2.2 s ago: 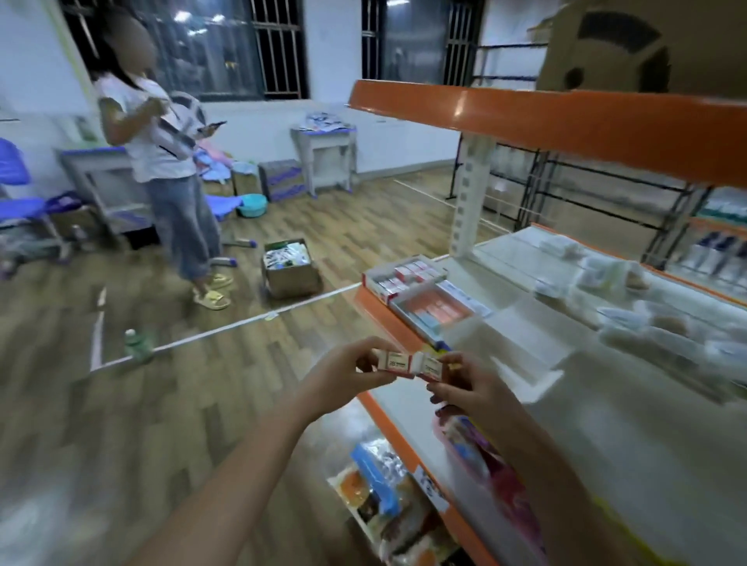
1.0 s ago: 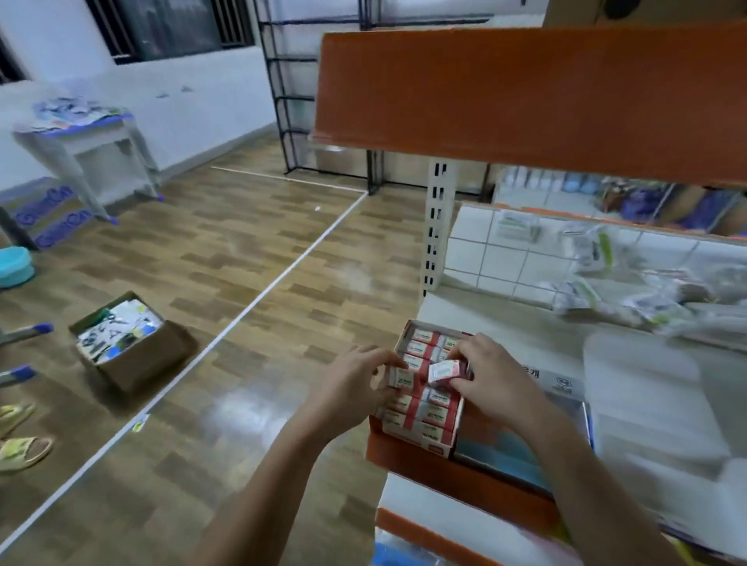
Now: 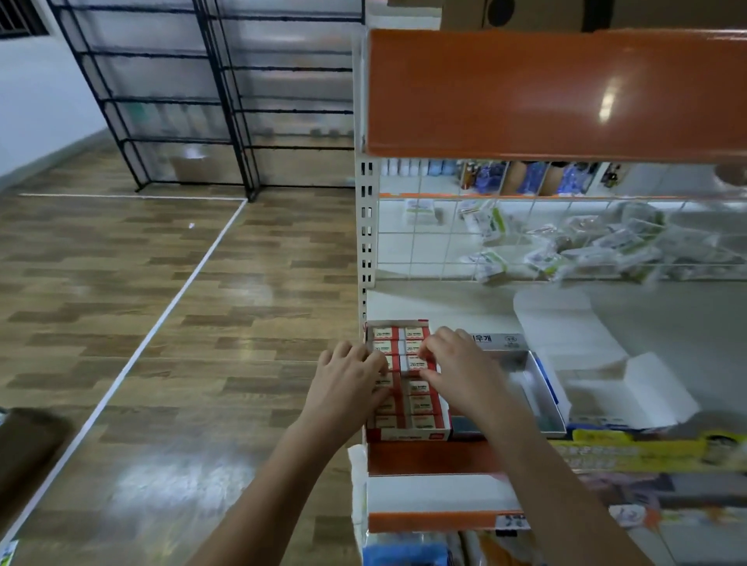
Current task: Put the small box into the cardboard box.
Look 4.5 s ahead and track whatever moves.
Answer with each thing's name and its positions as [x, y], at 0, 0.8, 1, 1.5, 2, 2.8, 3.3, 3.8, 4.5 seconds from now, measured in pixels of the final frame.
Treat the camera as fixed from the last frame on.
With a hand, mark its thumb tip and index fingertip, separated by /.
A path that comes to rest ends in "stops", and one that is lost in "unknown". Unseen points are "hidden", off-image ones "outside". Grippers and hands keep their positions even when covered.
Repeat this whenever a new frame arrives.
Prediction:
left hand: [394, 379]/[387, 357] outside outside outside outside outside outside outside outside
right hand: [414, 359]/[414, 346] outside outside outside outside outside outside outside outside

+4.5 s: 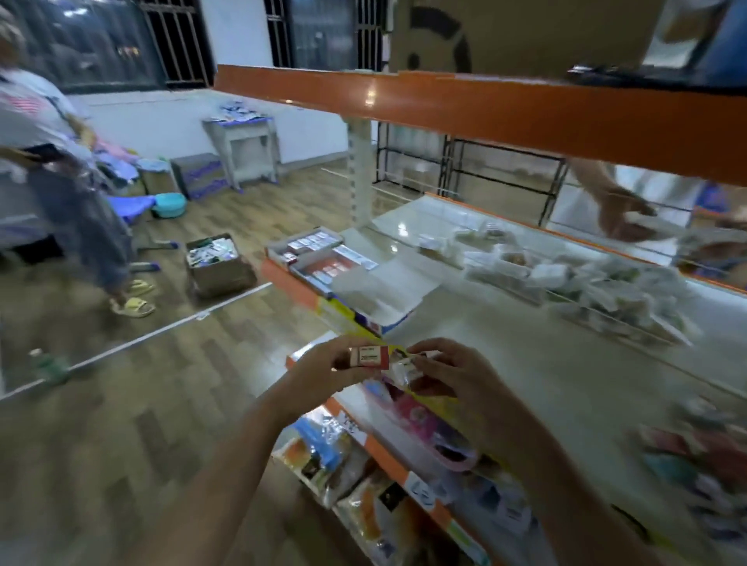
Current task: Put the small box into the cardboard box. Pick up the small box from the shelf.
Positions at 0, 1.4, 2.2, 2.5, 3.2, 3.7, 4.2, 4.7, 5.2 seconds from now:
red and white small box: [370, 357] [283, 236] [290, 251] stops
red and white small box: [405, 371] [299, 240] [306, 250] stops
left hand: [370, 368]/[382, 342] [276, 241]/[283, 230] [289, 247]/[301, 243] [288, 245]/[298, 243] [324, 264]/[345, 256] [387, 430]/[414, 415] outside/[622, 552] outside outside
right hand: [412, 362]/[407, 354] [304, 249]/[306, 238] [307, 256]/[313, 244] [305, 257]/[312, 246] [329, 269]/[341, 255] [394, 462]/[434, 461] outside outside outside

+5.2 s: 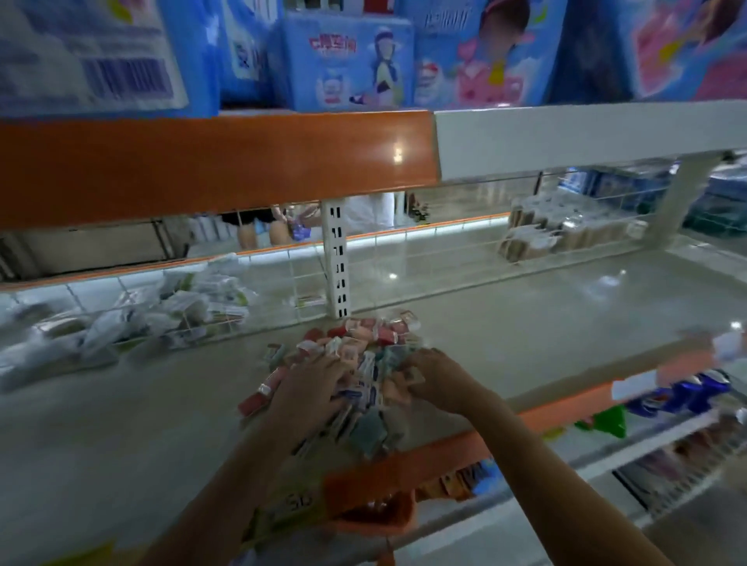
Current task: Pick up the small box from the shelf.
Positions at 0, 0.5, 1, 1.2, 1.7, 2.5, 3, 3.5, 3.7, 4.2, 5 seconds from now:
blue and white small box: hidden [325, 399] [194, 484] outside hidden outside outside outside outside outside outside
orange eraser block: [409, 377] [367, 375] [233, 454] [119, 528] outside outside outside outside outside outside outside
left hand: [355, 392]/[352, 365] [331, 404]/[319, 387] [193, 492]/[183, 478] outside unknown
right hand: [405, 381]/[396, 363] [365, 374]/[364, 385] [226, 457]/[228, 465] [116, 549]/[100, 524] outside outside outside outside outside outside outside

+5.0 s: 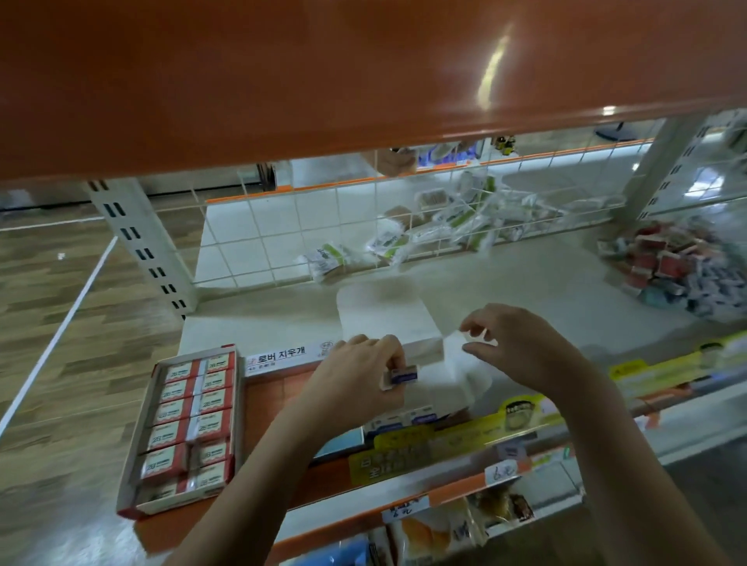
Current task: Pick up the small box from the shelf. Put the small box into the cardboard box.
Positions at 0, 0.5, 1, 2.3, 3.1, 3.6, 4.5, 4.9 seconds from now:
blue and white small box: [402, 376] [440, 377] [455, 392] hidden hidden hidden hidden hidden
blue and white small box: hidden hidden hidden hidden hidden hidden [719, 282] [739, 278]
left hand: [409, 381]/[403, 365] [455, 387]/[455, 369] [461, 398]/[456, 390] [618, 362]/[601, 352] outside [733, 278]/[719, 254] [719, 281]/[716, 261] [743, 277]/[725, 266]
right hand: [459, 341]/[456, 323] [462, 353]/[478, 359] [464, 355]/[478, 359] [614, 386]/[614, 355] outside outside outside outside

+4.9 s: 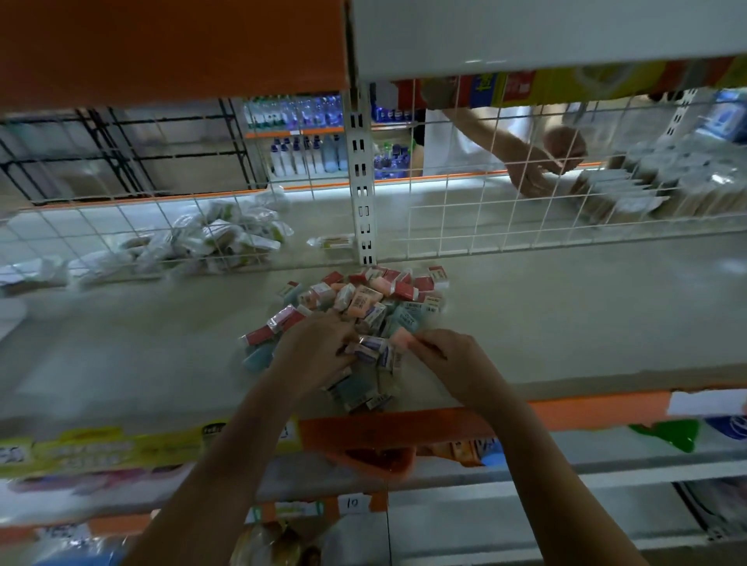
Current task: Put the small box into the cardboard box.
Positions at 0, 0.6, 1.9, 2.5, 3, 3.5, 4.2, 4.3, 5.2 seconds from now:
blue and white small box: [365, 348] [219, 379] outside outside outside outside hidden hidden hidden
orange eraser block: [404, 340] [260, 365] outside outside outside stops
left hand: [362, 348]/[360, 331] [209, 388]/[204, 369] outside outside outside outside outside outside outside
right hand: [405, 339]/[404, 352] [261, 380]/[251, 361] outside outside outside outside outside outside outside

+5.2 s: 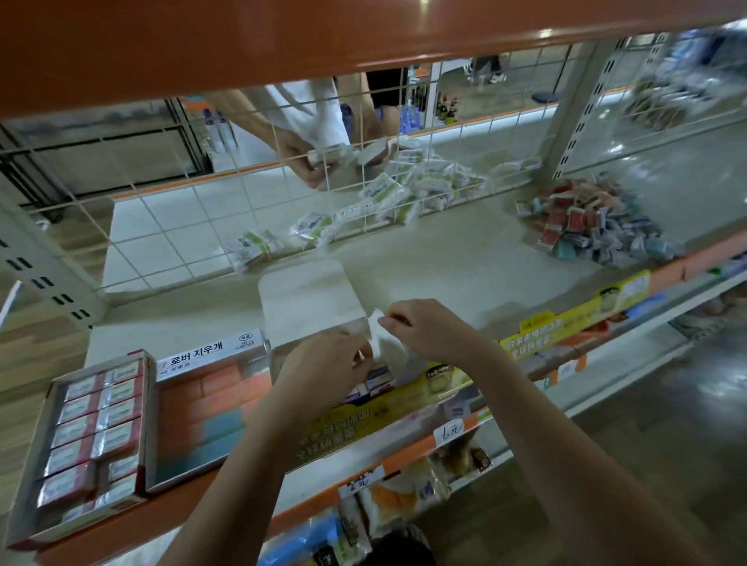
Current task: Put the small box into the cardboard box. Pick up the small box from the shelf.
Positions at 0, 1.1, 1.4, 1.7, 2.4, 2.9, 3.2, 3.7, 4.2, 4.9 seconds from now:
blue and white small box: hidden hidden hidden [634, 219] [620, 232] [520, 359] [440, 431] [298, 385] [302, 357] [310, 385]
blue and white small box: hidden hidden hidden [666, 220] [645, 217] [546, 310] [463, 358] [335, 360] [328, 380] [343, 380]
left hand: [371, 348]/[373, 349] [657, 226]/[650, 217] [635, 220]/[629, 215] [631, 220]/[632, 210] [617, 239]/[611, 226] [523, 369]/[506, 352] [438, 446]/[429, 427] [291, 393]/[280, 376] [293, 360]/[291, 344] [300, 366]/[305, 364]
right hand: [381, 317]/[405, 336] [691, 238]/[686, 228] [658, 225]/[657, 228] [669, 216]/[666, 222] [643, 230]/[632, 217] [533, 326]/[544, 306] [454, 370]/[453, 356] [336, 358]/[326, 353] [320, 381]/[327, 368] [370, 307]/[374, 294]

